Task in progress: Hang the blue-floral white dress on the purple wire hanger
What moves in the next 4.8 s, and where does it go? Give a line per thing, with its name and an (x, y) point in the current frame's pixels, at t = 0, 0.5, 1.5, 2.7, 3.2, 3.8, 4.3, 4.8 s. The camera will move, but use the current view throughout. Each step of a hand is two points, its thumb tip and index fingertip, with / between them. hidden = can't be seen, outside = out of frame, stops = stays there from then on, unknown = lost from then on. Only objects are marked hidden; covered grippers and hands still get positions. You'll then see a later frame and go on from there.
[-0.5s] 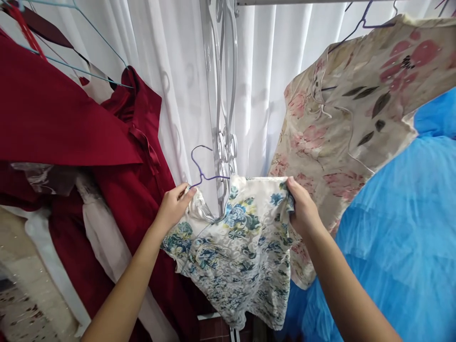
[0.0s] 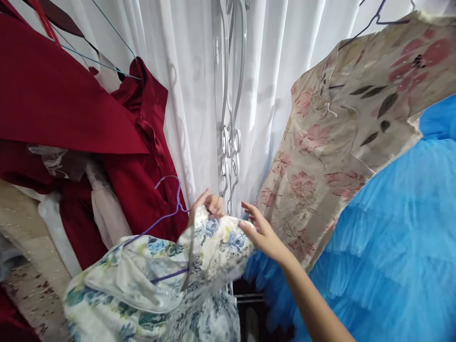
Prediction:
blue-floral white dress: (175, 285) (239, 255) (221, 245) (246, 240) (244, 248) (233, 243) (248, 281) (299, 289)
purple wire hanger: (177, 217) (257, 175) (235, 182) stops
left hand: (207, 186)/(209, 209) (201, 227)/(210, 226) (223, 291)/(220, 284) (251, 286)/(257, 286) (248, 205)/(251, 209) (183, 226)/(183, 224) (251, 243)/(254, 250) (254, 316)/(253, 314)
right hand: (243, 224)/(238, 215) (300, 213)/(293, 212) (235, 255)/(237, 267) (253, 195)/(248, 200) (249, 212)/(251, 221) (256, 234)/(253, 237) (259, 252)/(246, 268) (308, 226)/(316, 228)

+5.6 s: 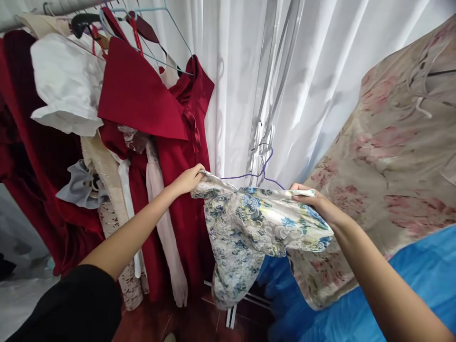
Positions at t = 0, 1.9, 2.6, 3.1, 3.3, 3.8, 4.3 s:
blue-floral white dress: (246, 230) (278, 269) (254, 261) (242, 257) (241, 243) (234, 232) (237, 230)
purple wire hanger: (261, 177) (281, 185) (264, 180) (250, 175) stops
left hand: (203, 176)/(205, 179) (260, 180)/(251, 185) unknown

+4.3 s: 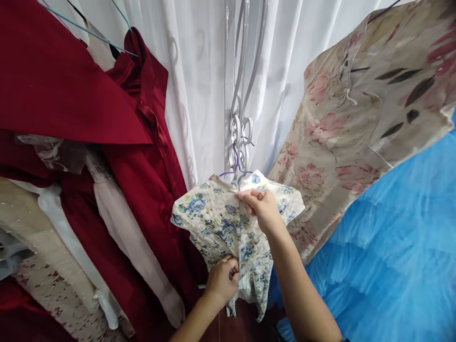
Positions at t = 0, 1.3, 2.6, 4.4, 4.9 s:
blue-floral white dress: (237, 233) (244, 251) (248, 275) (267, 241) (238, 240)
left hand: (237, 275)/(238, 277) (201, 221)/(200, 222) (180, 278)/(177, 281) (202, 198)/(203, 202) (172, 202)/(171, 213)
right hand: (241, 195)/(242, 203) (268, 240)/(267, 248) (268, 245)/(274, 249) unknown

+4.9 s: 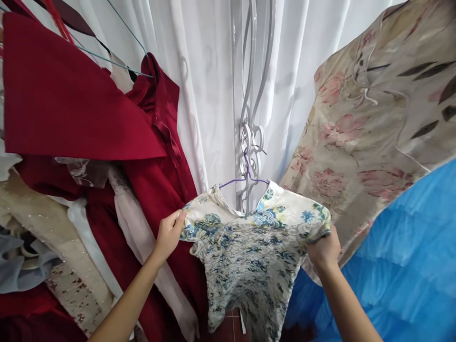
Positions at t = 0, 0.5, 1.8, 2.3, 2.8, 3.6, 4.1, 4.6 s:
blue-floral white dress: (253, 252) (264, 238) hidden hidden (250, 249) (244, 246) (251, 242) (263, 237)
purple wire hanger: (248, 181) (259, 170) hidden hidden (259, 182) stops
left hand: (185, 212)/(184, 223) (190, 213)/(191, 208) unknown
right hand: (308, 219)/(312, 212) (331, 184)/(328, 184) unknown

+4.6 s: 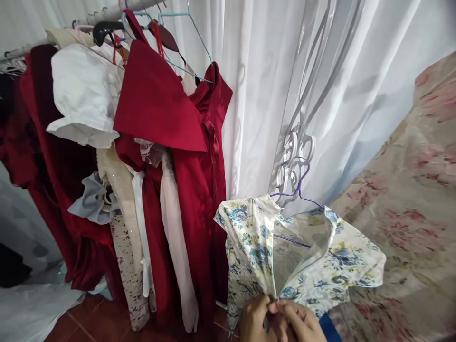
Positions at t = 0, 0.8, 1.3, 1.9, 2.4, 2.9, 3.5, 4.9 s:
blue-floral white dress: (285, 261) (281, 268) (273, 254) (283, 299) outside (296, 327) (271, 261) hidden
left hand: (274, 320)/(275, 320) (288, 232)/(292, 232) (229, 189)/(230, 192) (252, 254)/(253, 257) outside (249, 284)/(252, 288) (221, 196)/(226, 198) unknown
right hand: (280, 290)/(273, 307) (299, 240)/(291, 252) (281, 258)/(276, 270) (303, 310)/(298, 324) outside (334, 245)/(328, 245) (347, 227)/(332, 217) outside

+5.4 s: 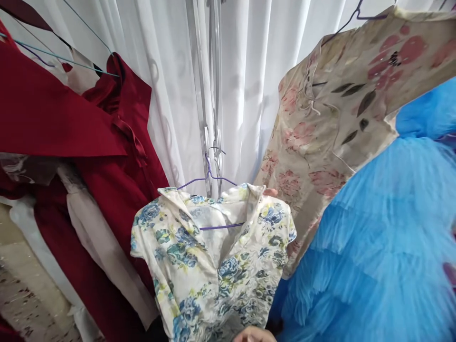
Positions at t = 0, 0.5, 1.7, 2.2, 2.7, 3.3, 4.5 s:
blue-floral white dress: hidden (211, 256) (215, 245) (207, 244) (204, 236) (236, 315) (203, 236)

